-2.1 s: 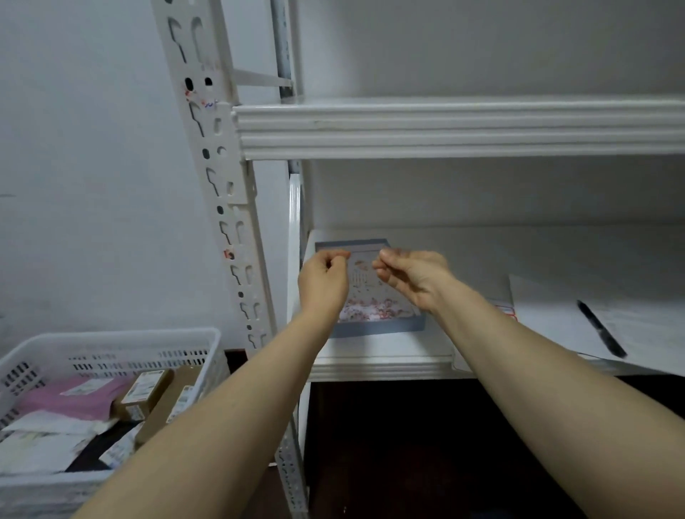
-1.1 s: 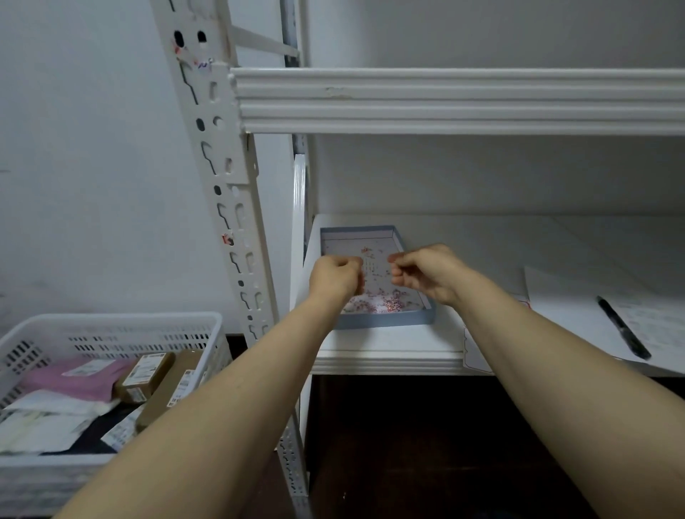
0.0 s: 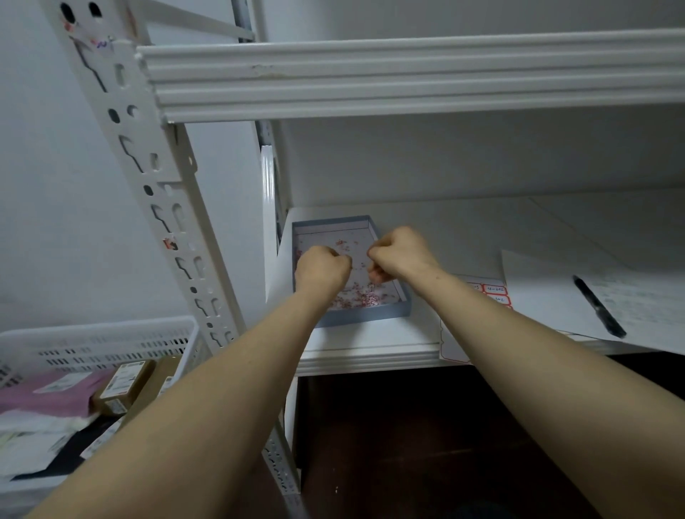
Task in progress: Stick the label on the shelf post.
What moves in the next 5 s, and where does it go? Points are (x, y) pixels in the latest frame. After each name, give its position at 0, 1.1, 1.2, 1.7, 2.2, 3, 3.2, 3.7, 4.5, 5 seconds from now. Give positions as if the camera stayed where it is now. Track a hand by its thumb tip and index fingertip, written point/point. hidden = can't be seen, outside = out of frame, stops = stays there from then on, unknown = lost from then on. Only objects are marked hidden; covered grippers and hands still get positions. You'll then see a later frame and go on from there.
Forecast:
left hand: (345, 261)/(347, 272) (339, 238)/(337, 269) (340, 250)/(336, 253) (193, 250)/(163, 235) (174, 236)/(185, 228) (175, 239)/(187, 231) (176, 238)/(187, 232) (168, 241)/(187, 255) (171, 245)/(186, 227) (170, 248)/(187, 230)
right hand: (379, 259)/(367, 264) (360, 257)/(348, 245) (364, 245)/(351, 242) (244, 237)/(237, 208) (175, 239)/(186, 209) (178, 239)/(188, 207) (177, 238)/(188, 206) (179, 239)/(190, 207) (187, 240)/(193, 207) (186, 240)/(193, 205)

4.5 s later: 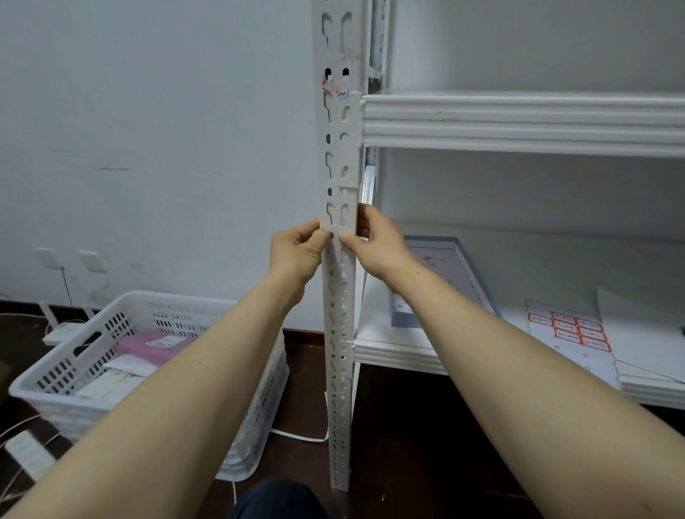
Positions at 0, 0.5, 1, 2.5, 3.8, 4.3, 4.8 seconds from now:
left hand: (327, 235)/(338, 223) (327, 237)/(342, 225) (305, 231)/(306, 220) (443, 265)/(446, 268) (431, 272)/(434, 258) (362, 246)/(352, 227) (327, 229)/(339, 232)
right hand: (341, 233)/(345, 208) (341, 232)/(345, 207) (341, 231)/(345, 209) (449, 252)/(445, 254) (464, 272)/(445, 265) (384, 233)/(378, 219) (340, 208)/(340, 211)

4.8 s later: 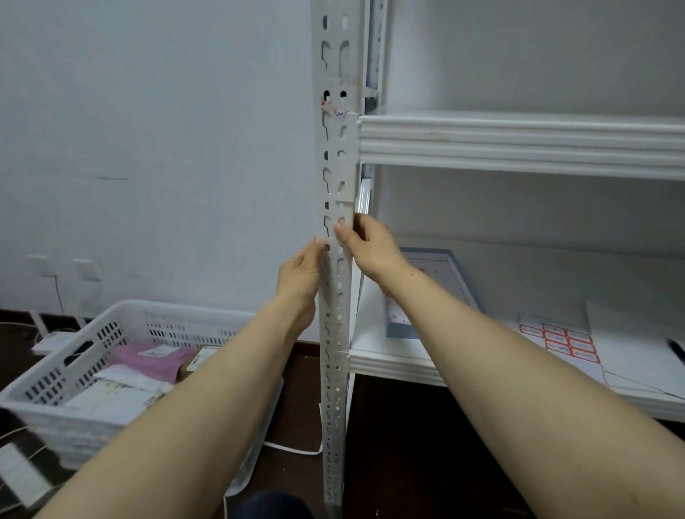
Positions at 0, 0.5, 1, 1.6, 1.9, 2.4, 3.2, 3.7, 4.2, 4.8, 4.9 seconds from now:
left hand: (324, 241)/(335, 244) (323, 240)/(337, 244) (326, 244)/(336, 239) (323, 247)/(336, 236) (313, 255)/(321, 246) (310, 259)/(313, 267) (328, 245)/(333, 234) (328, 248)/(335, 235) (327, 250)/(334, 235) stops
right hand: (336, 221)/(337, 224) (336, 220)/(338, 220) (336, 221)/(339, 218) (337, 221)/(339, 220) (337, 223)/(339, 221) (370, 253)/(367, 244) (344, 236)/(338, 227) stops

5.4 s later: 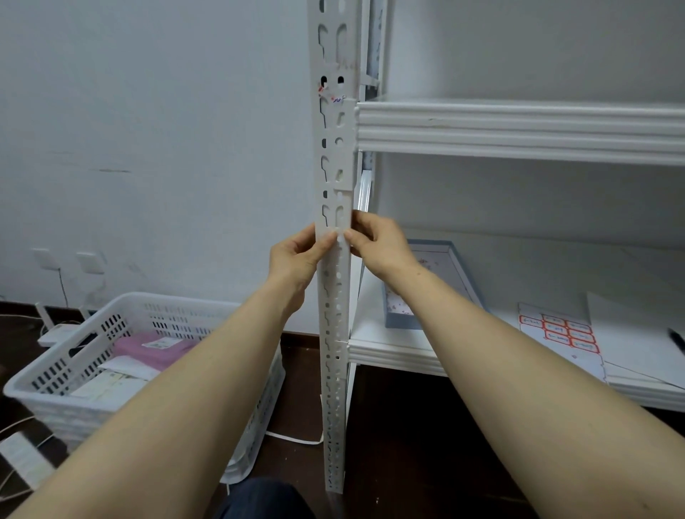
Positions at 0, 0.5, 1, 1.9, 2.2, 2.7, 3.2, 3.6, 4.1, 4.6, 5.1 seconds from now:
white sheet of red-bordered labels: (560, 339) (560, 339) (560, 339) (560, 339) (560, 339) (560, 339) (560, 339) (560, 339) (560, 339) (569, 354) (507, 277)
small red-bordered handwritten label: (531, 321) (531, 321) (531, 321) (531, 321) (531, 321) (531, 321) (531, 321) (531, 321) (531, 321) (531, 321) (491, 308)
left hand: (335, 234)/(335, 222) (341, 252)/(337, 226) (341, 243)/(338, 224) (320, 231)/(329, 230) (318, 232)/(330, 231) (318, 232)/(331, 231) (317, 232)/(329, 233) (316, 232)/(327, 230) (456, 294)/(455, 276) (469, 308)/(469, 300) (439, 287)/(450, 296)
right hand: (345, 232)/(336, 217) (345, 252)/(338, 219) (351, 251)/(338, 219) (338, 241)/(341, 215) (338, 237)/(340, 216) (329, 229)/(340, 216) (327, 241)/(342, 219) (326, 229)/(347, 216) (494, 301)/(491, 283) (521, 386)/(530, 355) (512, 305)/(502, 281)

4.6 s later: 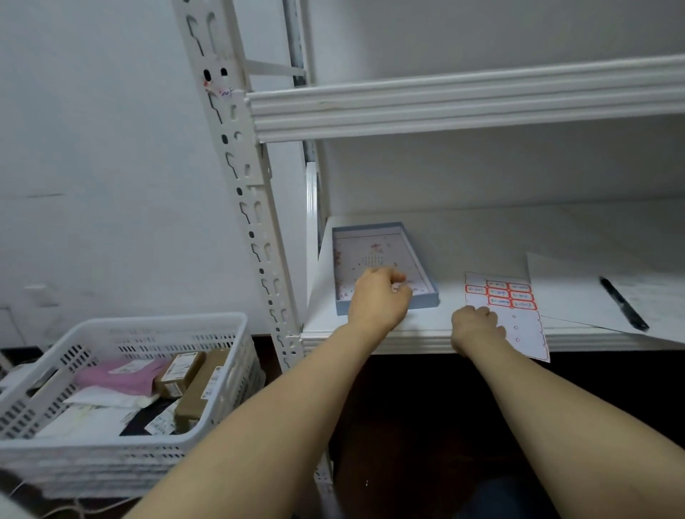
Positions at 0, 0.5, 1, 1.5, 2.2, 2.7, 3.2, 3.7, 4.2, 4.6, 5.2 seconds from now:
white sheet of red-bordered labels: (505, 314) (433, 249) (326, 271) (357, 302) (360, 319) (360, 319) (356, 318) (374, 304) (390, 278) (447, 274) (461, 307)
small red-bordered handwritten label: (476, 290) (436, 282) (393, 274) (348, 266) (343, 274) (345, 274) (355, 270) (387, 251) (414, 247) (459, 236) (463, 280)
left hand: (402, 284)/(405, 277) (371, 269)/(378, 276) (346, 284)/(319, 272) (334, 287)/(346, 272) (333, 288)/(342, 289) (339, 276)/(344, 288) (340, 282)/(343, 289) (341, 282)/(339, 281) (359, 272)/(361, 269) (416, 263)/(417, 259) (430, 271)/(427, 264)
right hand: (468, 351)/(475, 320) (443, 275)/(434, 254) (368, 305)/(345, 290) (345, 274)/(343, 256) (340, 283)/(336, 275) (341, 280)/(337, 277) (353, 271)/(349, 274) (398, 251)/(395, 252) (428, 245)/(424, 246) (476, 234)/(470, 236) (479, 279)/(470, 284)

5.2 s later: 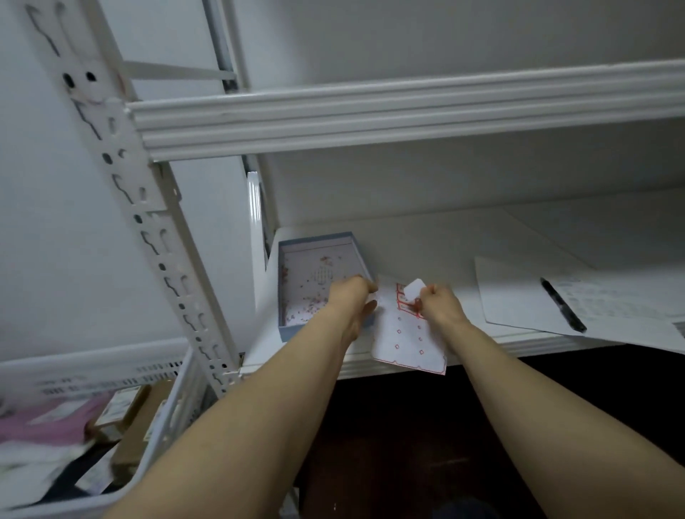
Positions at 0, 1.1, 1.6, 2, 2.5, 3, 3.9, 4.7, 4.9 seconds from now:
small red-bordered handwritten label: (413, 289) (269, 292) (265, 286) (241, 295) (166, 296) (152, 278) (161, 264) (164, 260) (166, 259)
left hand: (374, 289)/(371, 280) (267, 293)/(265, 297) (237, 293)/(233, 305) (210, 298)/(228, 308) (123, 310)/(137, 304) (132, 295)/(137, 276) (155, 266)/(149, 253) (150, 253)/(157, 247) (152, 254)/(157, 249)
right hand: (426, 291)/(417, 297) (269, 298)/(278, 293) (284, 259)/(273, 286) (254, 283)/(251, 294) (185, 287)/(179, 295) (168, 279)/(166, 271) (171, 264)/(168, 258) stops

